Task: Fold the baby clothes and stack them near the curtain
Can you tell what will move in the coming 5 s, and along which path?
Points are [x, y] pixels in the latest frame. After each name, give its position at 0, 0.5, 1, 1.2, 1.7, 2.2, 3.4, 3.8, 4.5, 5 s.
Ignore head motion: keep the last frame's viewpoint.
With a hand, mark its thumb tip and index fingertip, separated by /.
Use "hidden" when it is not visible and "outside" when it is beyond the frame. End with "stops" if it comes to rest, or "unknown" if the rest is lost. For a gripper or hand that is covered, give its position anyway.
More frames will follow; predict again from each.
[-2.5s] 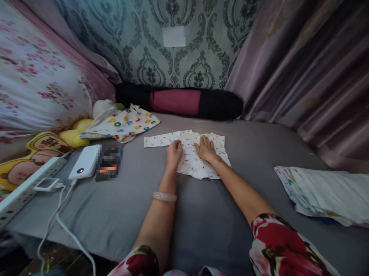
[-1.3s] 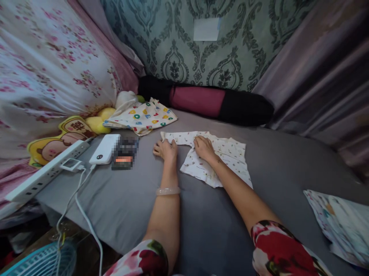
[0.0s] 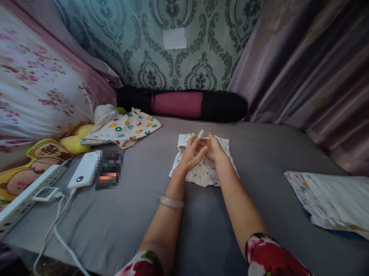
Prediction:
left hand: [205, 148]/[204, 139] [184, 149]/[187, 142] [183, 153]/[187, 146] [187, 150]/[189, 144] [186, 150]/[190, 151] [187, 150]/[192, 144] [189, 154]/[192, 149] [187, 153]/[189, 146] [178, 167]/[175, 157] [174, 174]/[181, 165]
right hand: [207, 132]/[194, 141] [209, 142]/[205, 139] [217, 147]/[215, 145] [212, 143]/[211, 140] [186, 143]/[182, 138] [189, 148]/[189, 141] [213, 152]/[214, 144] [232, 164]/[233, 160] [236, 173]/[233, 170] [236, 179]/[228, 173]

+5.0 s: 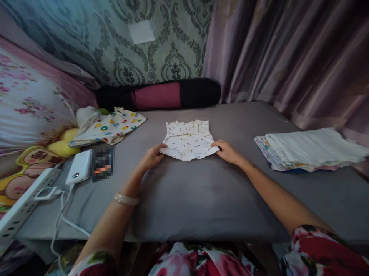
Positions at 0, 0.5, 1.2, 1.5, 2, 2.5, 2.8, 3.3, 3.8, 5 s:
white patterned baby shirt: [189, 140] [188, 131] stops
left hand: [163, 155]/[168, 148] [168, 133]/[170, 135] [169, 125]/[169, 125] [166, 128]/[164, 124] [164, 130]/[161, 126] [185, 127]/[186, 125] [184, 129]/[183, 125] [179, 128]/[175, 124] [174, 128]/[168, 124] [177, 128]/[171, 125]
right hand: [216, 150]/[209, 147] [208, 129]/[208, 133] [208, 123]/[208, 124] [210, 124]/[210, 122] [212, 122]/[211, 120] [186, 129]/[184, 124] [186, 130]/[184, 125] [192, 128]/[191, 123] [197, 126]/[200, 122] [197, 126]/[203, 122]

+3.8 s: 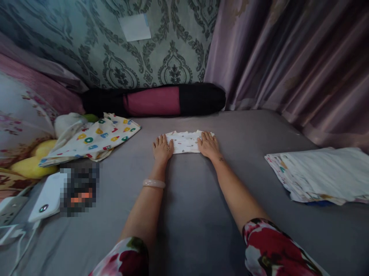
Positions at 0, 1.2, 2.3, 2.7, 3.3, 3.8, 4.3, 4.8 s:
left hand: [172, 141]/[165, 135] [176, 141]/[169, 137] [185, 144]/[182, 138] [186, 143]/[186, 136] [174, 141]/[176, 136] [166, 142]/[168, 137] [156, 139]/[158, 137] [157, 139]/[160, 137]

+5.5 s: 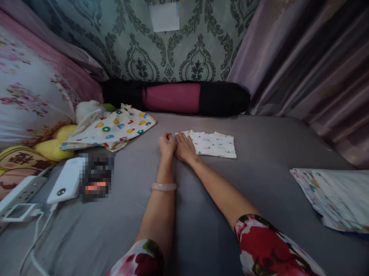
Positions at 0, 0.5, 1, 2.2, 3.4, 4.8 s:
white patterned baby shirt: [205, 144] [205, 144] [205, 144] [205, 144] [204, 144] [209, 166]
left hand: [169, 136]/[172, 134] [184, 136]/[188, 132] [190, 142]/[193, 138] [198, 144]/[197, 139] [187, 136]/[189, 132] [176, 164]/[184, 161]
right hand: [175, 143]/[176, 134] [190, 139]/[191, 131] [193, 141]/[194, 134] [211, 143]/[213, 136] [223, 141]/[222, 135] [243, 169]/[232, 167]

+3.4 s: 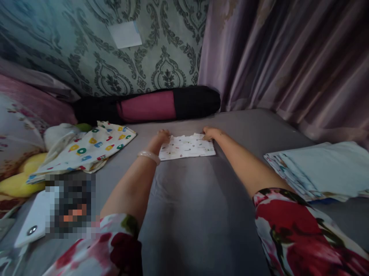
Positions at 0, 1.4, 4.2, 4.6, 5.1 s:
white patterned baby shirt: [187, 146] [189, 167] stops
left hand: [169, 142]/[171, 137] [158, 172]/[167, 168] [216, 186]/[217, 182] [183, 162]/[186, 157] [183, 163]/[178, 154]
right hand: [204, 140]/[202, 135] [221, 164]/[211, 165] [248, 185]/[229, 186] [192, 163]/[185, 157] [187, 164]/[188, 154]

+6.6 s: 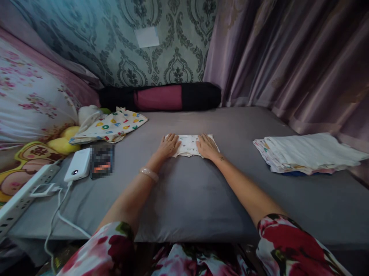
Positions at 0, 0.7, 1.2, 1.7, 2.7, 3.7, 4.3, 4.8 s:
left hand: [180, 142]/[178, 137] [184, 142]/[184, 137] [187, 143]/[186, 138] [180, 144]/[179, 140] [165, 142]/[169, 139] [158, 141]/[161, 137] [176, 145]/[181, 140] [178, 144]/[181, 140]
right hand: [198, 142]/[199, 135] [194, 142]/[195, 136] [192, 142]/[192, 137] [186, 142]/[186, 136] [172, 142]/[175, 136] [165, 146]/[166, 137] [178, 142]/[179, 137] [181, 141]/[182, 135]

